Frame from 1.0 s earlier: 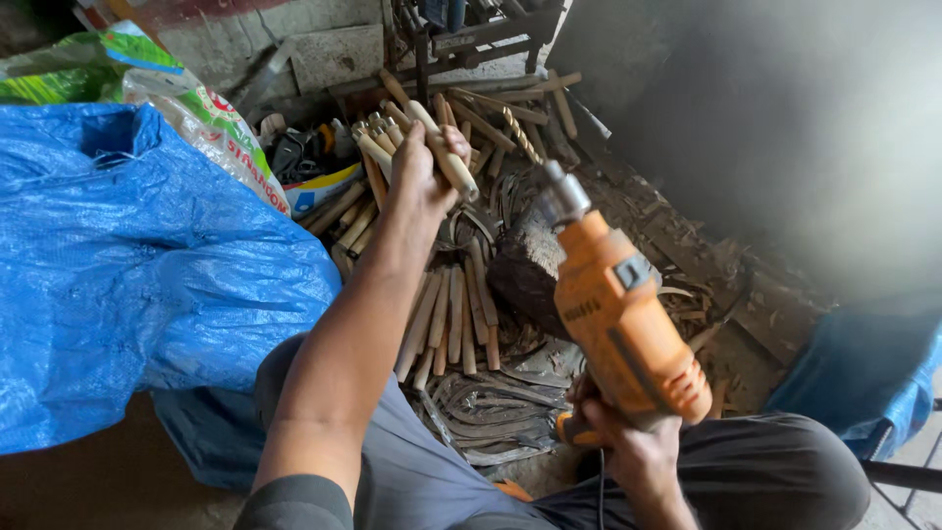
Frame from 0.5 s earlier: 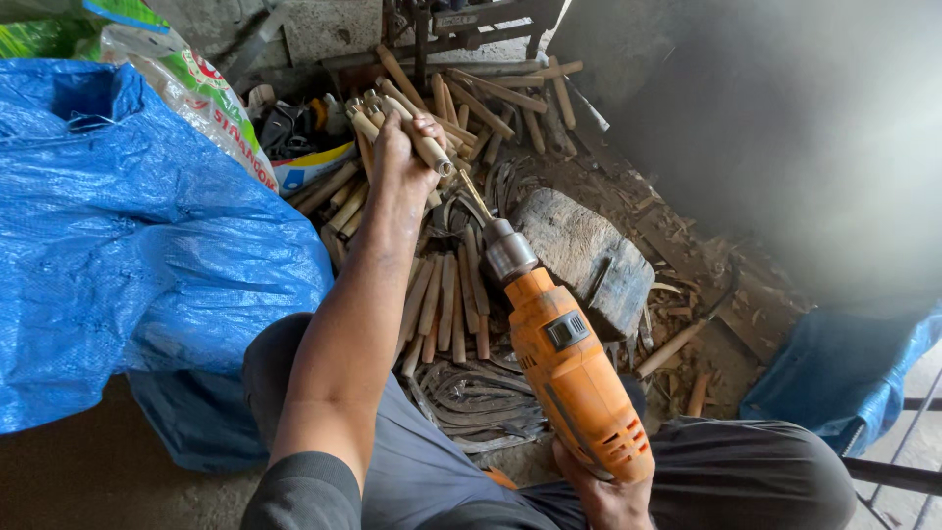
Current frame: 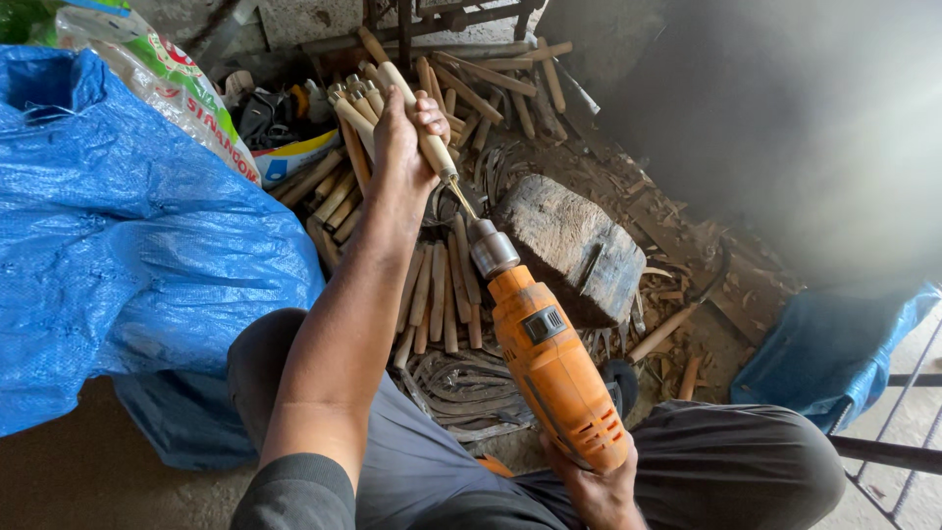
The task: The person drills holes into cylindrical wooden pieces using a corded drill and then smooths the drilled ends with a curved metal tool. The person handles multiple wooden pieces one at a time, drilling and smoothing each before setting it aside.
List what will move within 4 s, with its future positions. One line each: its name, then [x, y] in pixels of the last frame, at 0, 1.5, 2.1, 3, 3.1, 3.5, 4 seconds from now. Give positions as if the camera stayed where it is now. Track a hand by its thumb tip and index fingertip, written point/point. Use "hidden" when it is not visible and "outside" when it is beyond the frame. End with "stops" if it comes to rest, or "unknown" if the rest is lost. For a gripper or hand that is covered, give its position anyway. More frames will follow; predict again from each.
orange corded drill: [549, 353] [529, 348] [525, 352] [483, 260] [489, 260] [495, 255] [579, 222]
pale cylindrical wooden handle: [418, 122] [438, 136] [427, 117] [407, 76] [411, 81] [413, 84] [406, 101]
left hand: [388, 89]/[419, 96] [411, 94]/[441, 104] [403, 78]/[437, 87] [380, 28]/[417, 40] [383, 30]/[418, 47] [384, 39]/[420, 48] [396, 48]/[411, 70]
right hand: [547, 439]/[557, 410] [531, 433]/[564, 381] [531, 437]/[565, 378] [497, 342]/[521, 293] [499, 343]/[524, 294] [499, 345]/[520, 303] [549, 277]/[550, 265]

